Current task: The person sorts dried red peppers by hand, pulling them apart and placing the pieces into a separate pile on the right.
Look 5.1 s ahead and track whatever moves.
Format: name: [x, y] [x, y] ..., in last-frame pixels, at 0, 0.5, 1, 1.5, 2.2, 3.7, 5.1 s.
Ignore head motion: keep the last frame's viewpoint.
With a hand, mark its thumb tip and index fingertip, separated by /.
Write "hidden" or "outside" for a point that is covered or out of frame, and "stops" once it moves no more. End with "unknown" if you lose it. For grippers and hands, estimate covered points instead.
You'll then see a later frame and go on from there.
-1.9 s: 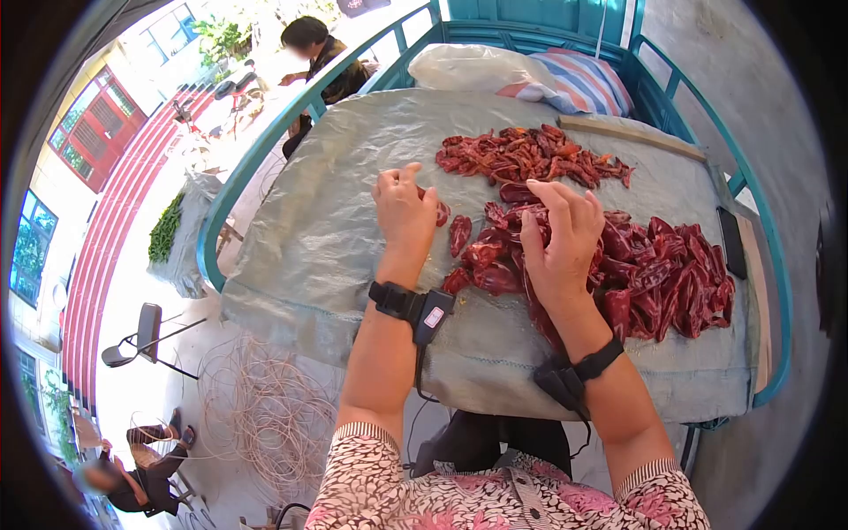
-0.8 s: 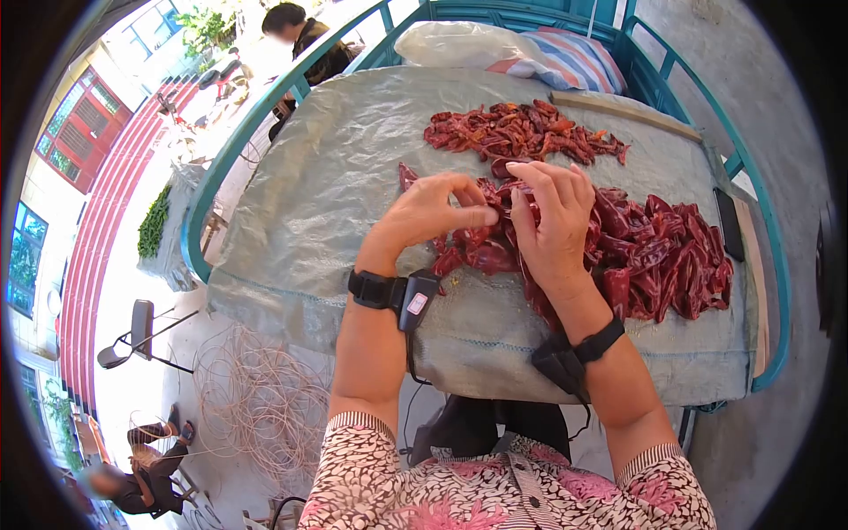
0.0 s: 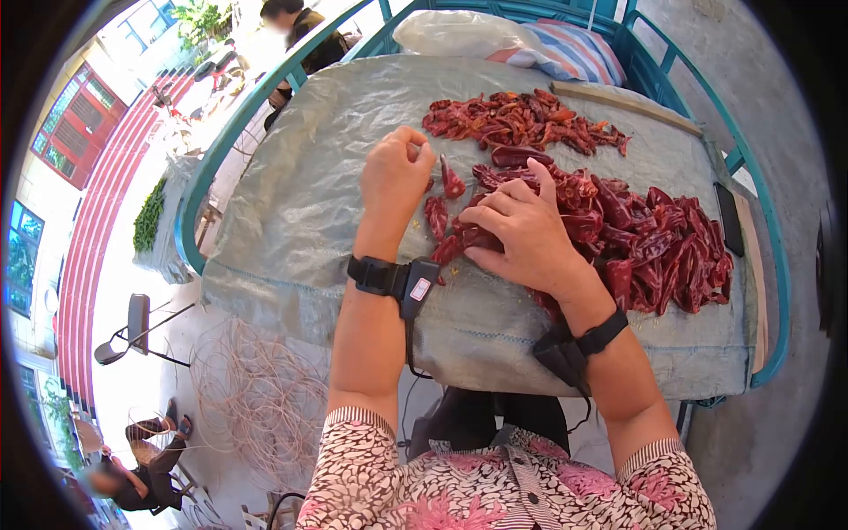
short glossy dried red pepper: hidden [502, 186] [458, 176] hidden hidden hidden hidden
short wide dried red pepper: hidden hidden hidden [485, 193] [452, 183] [452, 183] hidden
left hand: [425, 145]/[418, 144] [489, 169]/[476, 169] [427, 141]/[424, 145] [492, 170]/[474, 175] [436, 141]/[418, 151] [460, 155]/[449, 151] [458, 160]/[457, 150]
right hand: [476, 249]/[468, 222] [492, 202]/[508, 143] [484, 224]/[489, 198] [500, 199]/[506, 188] [468, 268]/[456, 248] [501, 218]/[510, 192] [497, 201]/[507, 177]

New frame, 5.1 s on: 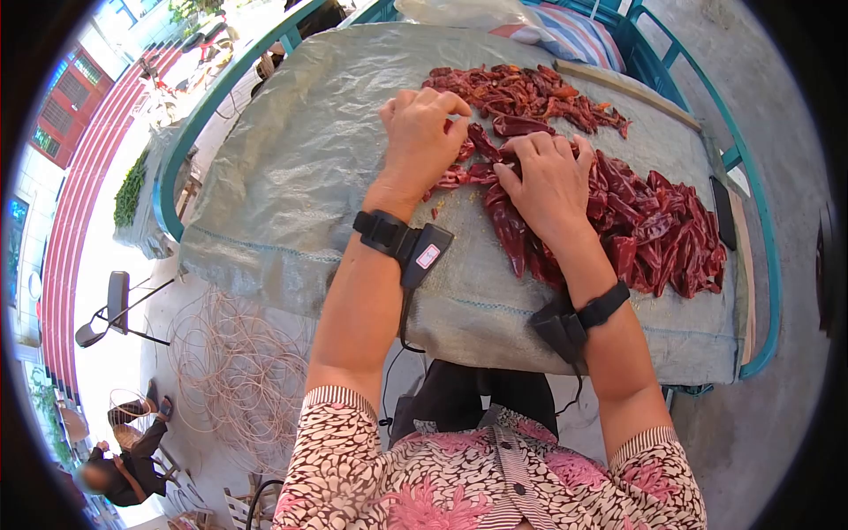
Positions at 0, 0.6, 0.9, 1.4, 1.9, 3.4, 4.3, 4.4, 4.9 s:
tapered dried red pepper: hidden hidden hidden hidden hidden [501, 162] [507, 170] [503, 168] [486, 111]
left hand: [462, 123]/[462, 113] [471, 155]/[484, 138] [464, 125]/[467, 114] [436, 113]/[447, 103] [511, 137]/[500, 124] [475, 133]/[485, 110] [512, 186]/[508, 157] [510, 185]/[506, 163] [472, 137]/[472, 121]
right hand: [500, 167]/[511, 144] [501, 170]/[506, 161] [505, 156]/[516, 146] [495, 192]/[500, 169] [514, 153]/[519, 130] [551, 126]/[546, 115] [560, 128]/[576, 102] [557, 129]/[574, 102] [546, 131]/[573, 105]

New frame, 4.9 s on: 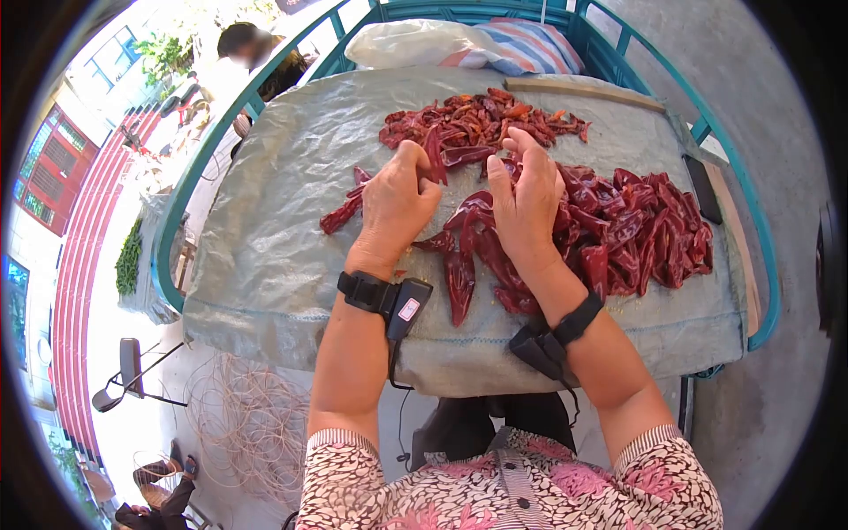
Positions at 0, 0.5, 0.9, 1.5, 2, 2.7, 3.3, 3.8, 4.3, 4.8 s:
long dark dried pepper: [469, 155] [469, 155] [460, 148] [430, 172] hidden hidden hidden hidden hidden hidden
left hand: [425, 182]/[422, 166] [454, 187]/[451, 162] [448, 178]/[438, 163] [426, 178]/[435, 168] [450, 209]/[464, 189] [458, 216]/[464, 198] [418, 173]/[427, 158] [465, 287]/[469, 240] [436, 246]/[431, 211] [437, 240]/[421, 216]
right hand: [491, 162]/[514, 129] [489, 164]/[511, 132] [489, 162]/[511, 131] [477, 189]/[484, 165] [476, 198]/[475, 183] [485, 170]/[479, 153] [491, 163]/[497, 139] [485, 171]/[487, 153] [478, 177]/[477, 153] [483, 207]/[486, 193]

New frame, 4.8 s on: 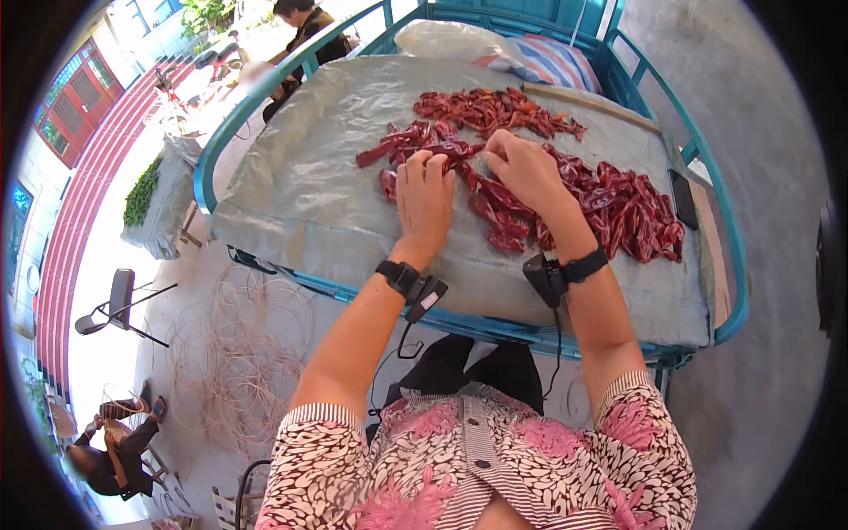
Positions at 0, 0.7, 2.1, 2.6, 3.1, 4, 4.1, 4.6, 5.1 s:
left hand: [450, 176]/[443, 154] [479, 147]/[470, 156] [464, 153]/[457, 155] [465, 156]/[457, 159] [466, 157]/[458, 163] stops
right hand: [488, 155]/[491, 148] [504, 182]/[512, 180] [503, 192]/[508, 180] [496, 215]/[500, 194] [502, 206]/[508, 179] [508, 188]/[523, 163] [525, 210]/[538, 197] [540, 232]/[542, 208] [526, 198]/[512, 171]

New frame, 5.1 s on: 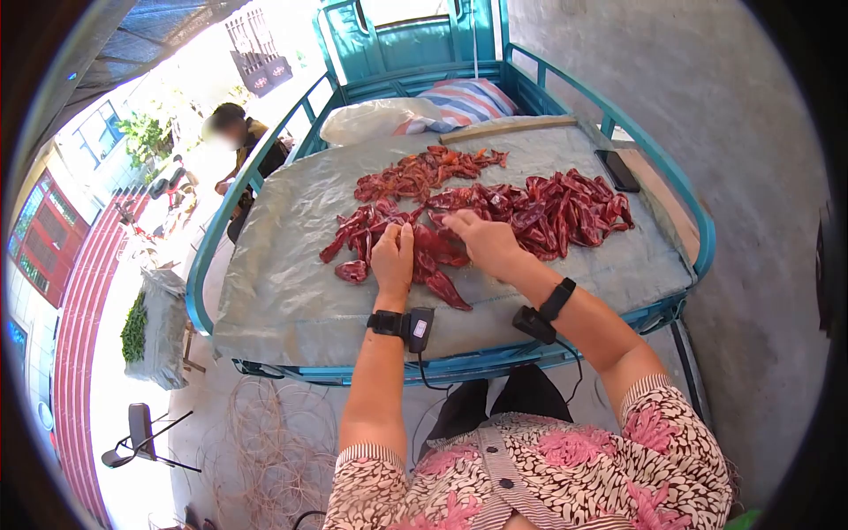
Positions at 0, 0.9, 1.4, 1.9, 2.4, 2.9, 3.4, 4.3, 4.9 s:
long dried red pepper: hidden hidden hidden hidden [446, 202] [418, 205] [403, 222] hidden hidden
long wide dried red pepper: hidden hidden hidden hidden hidden hidden [448, 193] [418, 207] [402, 220]
left hand: [407, 224]/[404, 236] [412, 226]/[399, 219] [401, 226]/[384, 219] [408, 228]/[399, 225] [409, 227]/[405, 227] [421, 229]/[411, 229] [410, 229]/[395, 221] [417, 225]/[403, 227] [401, 219]/[375, 211]
right hand: [468, 239]/[448, 222] [443, 204]/[439, 198] [455, 225]/[451, 218] [447, 200]/[451, 183] [447, 231]/[445, 216] [439, 218]/[434, 201] [455, 197]/[456, 169] [434, 221]/[439, 204] [453, 217]/[456, 192]

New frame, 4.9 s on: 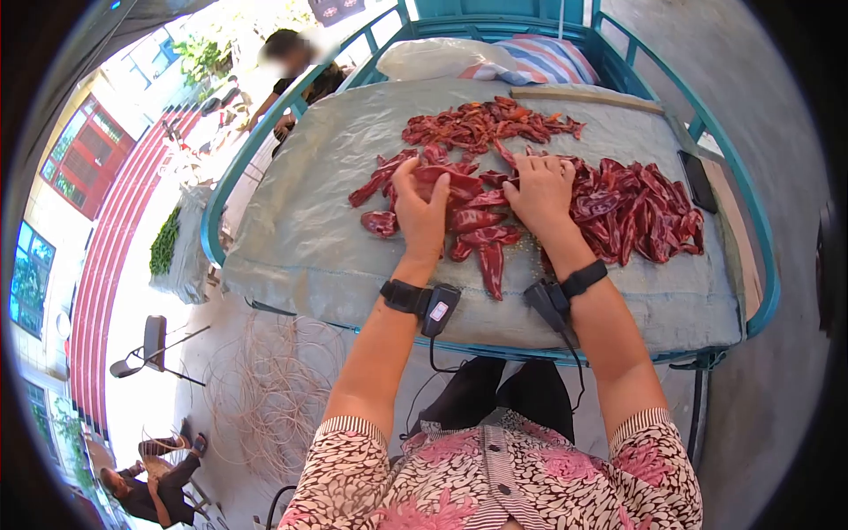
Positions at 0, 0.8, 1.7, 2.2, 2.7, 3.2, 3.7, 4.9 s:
long wide dried red pepper: [445, 178] [468, 168] [468, 168] [468, 168] hidden hidden hidden hidden
long glossy dried red pepper: [506, 155] [506, 155] [516, 156] [523, 160] [487, 149] [463, 170] [468, 168] hidden
dark dried red pepper: hidden hidden hidden hidden hidden hidden [523, 168] [525, 151]
left hand: [446, 175]/[416, 159] [439, 178]/[427, 167] [453, 194]/[446, 171] [454, 192]/[453, 188] [461, 193]/[451, 162] [462, 185]/[449, 187] [447, 188]/[436, 166] [497, 130]/[485, 125]
right hand: [508, 184]/[518, 155] [506, 186]/[512, 175] [517, 179]/[527, 161] [514, 180]/[522, 166] [499, 170]/[506, 151] [495, 176]/[497, 161] [530, 156]/[535, 137] [519, 159]/[525, 132]

